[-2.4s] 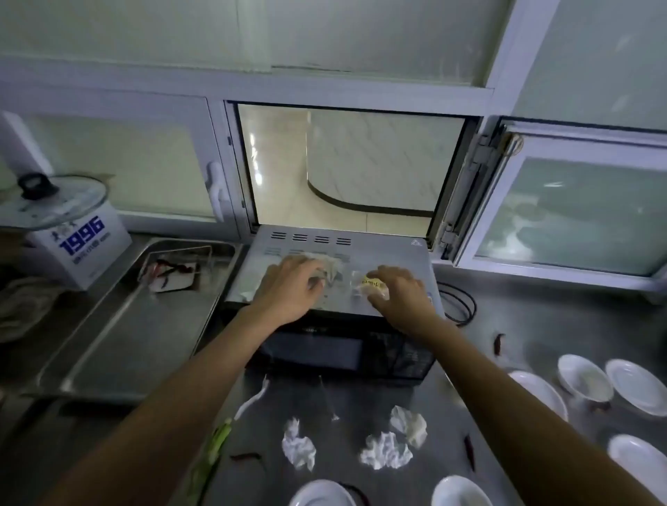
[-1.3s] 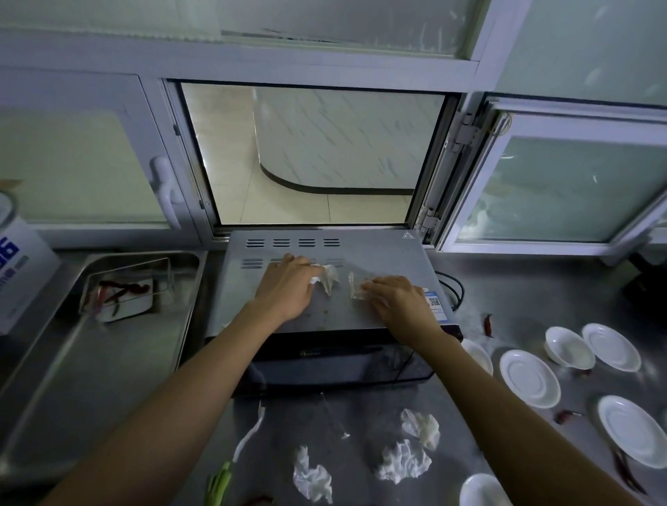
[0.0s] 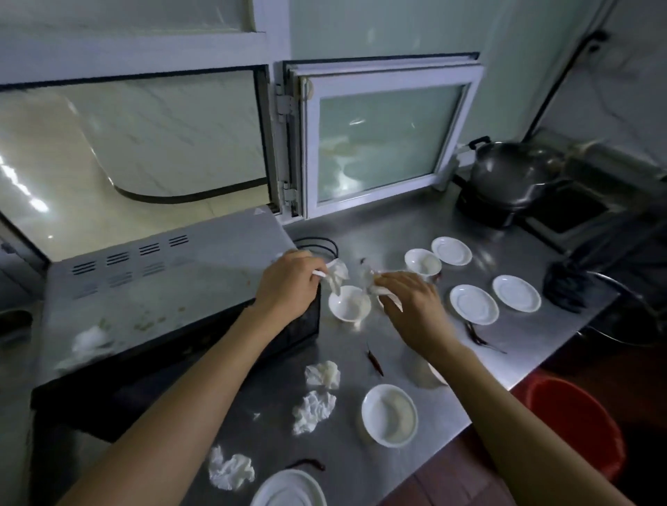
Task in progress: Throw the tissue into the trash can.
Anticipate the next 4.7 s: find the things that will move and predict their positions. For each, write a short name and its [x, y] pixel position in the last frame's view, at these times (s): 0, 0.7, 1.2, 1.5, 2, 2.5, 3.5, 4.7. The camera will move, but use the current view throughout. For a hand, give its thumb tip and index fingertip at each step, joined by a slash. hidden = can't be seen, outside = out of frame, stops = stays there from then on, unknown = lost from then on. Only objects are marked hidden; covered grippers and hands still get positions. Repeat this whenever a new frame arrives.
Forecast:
crumpled white tissue: [336, 274] [589, 380] [627, 393] [623, 394] [623, 406] [607, 416] [550, 427] [542, 430]
clear plastic wrapper with yellow scraps: [375, 282] [648, 399] outside outside outside [654, 444] [581, 436] hidden
left hand: [314, 271]/[324, 270] [587, 370]/[597, 377] [626, 380]/[635, 387] [625, 376]/[634, 383] [639, 389]/[643, 395] [624, 402]/[631, 408] [564, 416]/[565, 414] outside/[663, 343]
right hand: [385, 298]/[375, 288] outside/[656, 411] outside outside outside outside/[655, 446] [585, 450]/[580, 438] outside

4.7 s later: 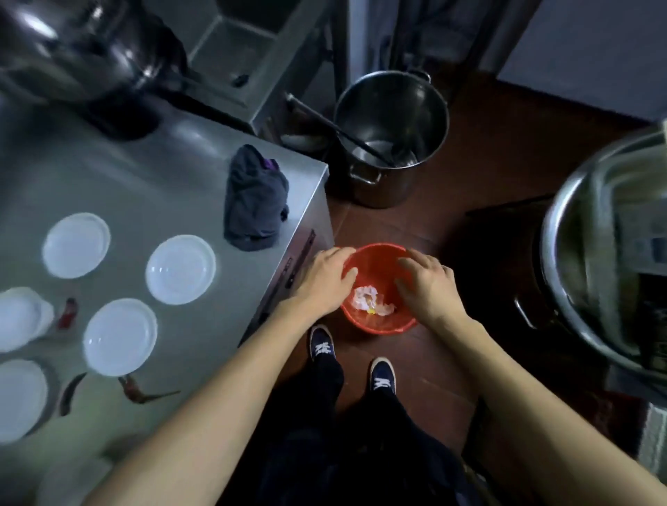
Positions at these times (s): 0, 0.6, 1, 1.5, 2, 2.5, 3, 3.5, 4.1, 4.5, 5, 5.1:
crumpled white tissue: outside outside outside outside outside outside outside outside outside outside [175, 505] [223, 479]
stained crumpled tissue: outside outside outside outside outside outside outside outside outside outside [262, 459] [305, 441]
left hand: [355, 266]/[352, 247] [246, 333]/[231, 305] [138, 445]/[118, 420] outside outside outside outside outside outside outside outside/[175, 496] [205, 488]/[221, 470]
right hand: [398, 283]/[395, 263] [316, 300]/[298, 280] [207, 380]/[194, 361] outside outside outside outside outside outside outside [275, 488]/[274, 488] [320, 468]/[316, 468]

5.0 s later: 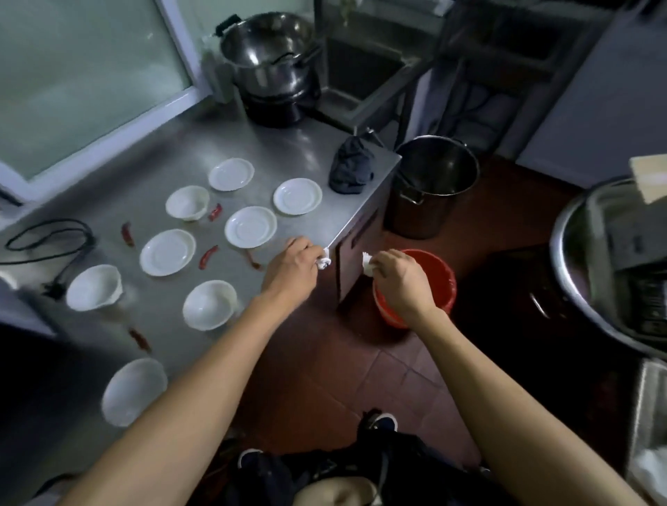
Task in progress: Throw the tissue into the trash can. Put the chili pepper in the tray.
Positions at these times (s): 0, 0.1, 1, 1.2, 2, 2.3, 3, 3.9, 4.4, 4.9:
crumpled white tissue: [323, 259] [351, 255] [423, 235] [424, 235] [419, 267] [416, 276] [423, 260] hidden hidden hidden
stained crumpled tissue: [368, 263] [394, 263] [454, 252] [452, 252] [438, 280] [429, 290] [426, 269] hidden hidden hidden
left hand: [312, 261]/[322, 257] [339, 257]/[348, 254] [416, 234]/[422, 232] [415, 234]/[423, 233] [415, 266]/[421, 265] [411, 274]/[417, 274] [413, 262]/[414, 259] [431, 218]/[426, 207] [391, 216]/[378, 204] [280, 275]/[261, 263]
right hand: [378, 272]/[377, 273] [404, 272]/[402, 272] [462, 252]/[459, 251] [463, 255]/[456, 252] [442, 282]/[440, 283] [435, 294]/[430, 291] [433, 280]/[434, 277] [455, 222]/[454, 215] [423, 211]/[417, 208] [308, 250]/[295, 240]

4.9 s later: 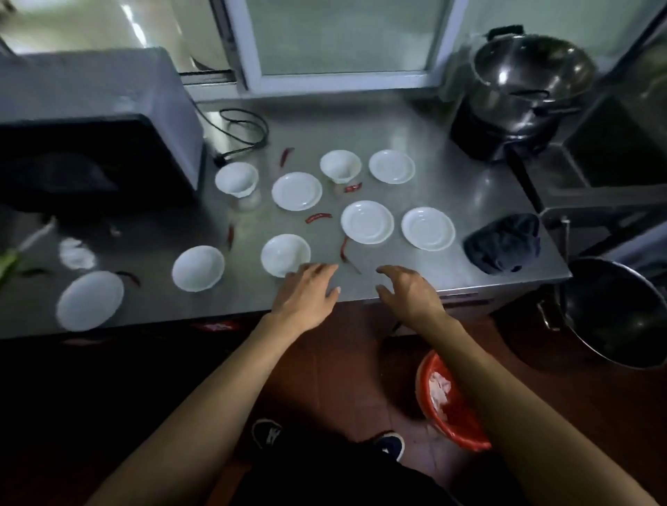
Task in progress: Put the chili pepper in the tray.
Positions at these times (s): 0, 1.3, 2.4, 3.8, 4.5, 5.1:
crumpled white tissue: [76, 254] [76, 254] [68, 261] [90, 239] [135, 282] [255, 412]
twisted white tissue strip: [38, 235] [38, 235] [41, 225] hidden [119, 270] [250, 363]
left hand: [338, 286]/[335, 262] [19, 307]/[10, 297] [9, 246]/[15, 235] [40, 233]/[43, 232] [93, 271]/[98, 270] [217, 368]/[223, 370]
right hand: [380, 286]/[379, 267] [76, 273]/[72, 260] [82, 263]/[69, 257] [84, 238]/[86, 233] [127, 283]/[128, 283] [246, 419]/[249, 412]

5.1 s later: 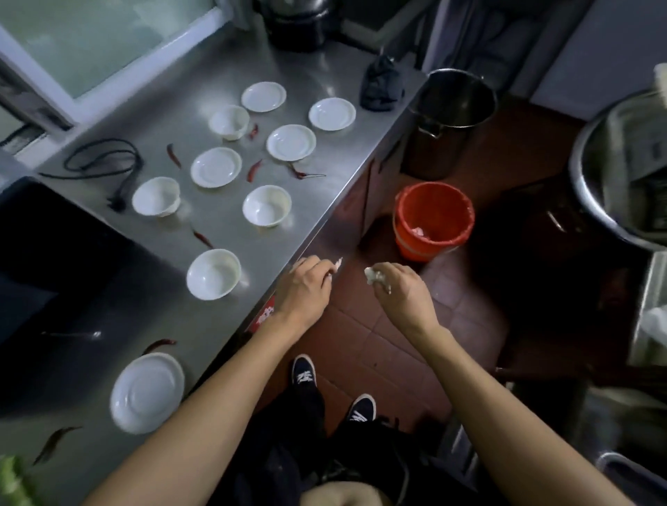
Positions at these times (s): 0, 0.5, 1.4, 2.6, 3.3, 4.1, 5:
crumpled white tissue: [375, 276] [427, 256] [458, 212] [438, 250] [430, 241] stops
twisted white tissue strip: [337, 265] [388, 201] [467, 134] [449, 170] hidden hidden hidden
left hand: [326, 278]/[331, 274] [382, 218]/[386, 217] [444, 160]/[447, 159] [434, 190]/[437, 192] [434, 187]/[432, 188] [461, 118]/[461, 110] [419, 93]/[407, 79]
right hand: [376, 281]/[373, 278] [428, 245]/[424, 236] [482, 179]/[479, 177] [453, 212]/[453, 212] [460, 203]/[460, 204] [493, 129]/[493, 131] [467, 80]/[458, 67]

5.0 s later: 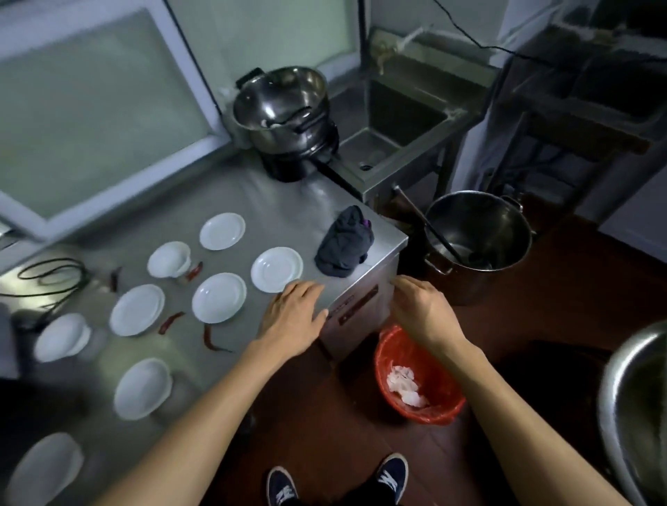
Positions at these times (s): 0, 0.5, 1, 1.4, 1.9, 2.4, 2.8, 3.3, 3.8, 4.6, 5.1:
left hand: [324, 310]/[320, 284] [201, 378]/[192, 349] outside outside outside outside outside outside outside outside outside
right hand: [393, 305]/[387, 282] [264, 363]/[261, 341] outside/[88, 488] outside outside outside outside outside outside outside outside

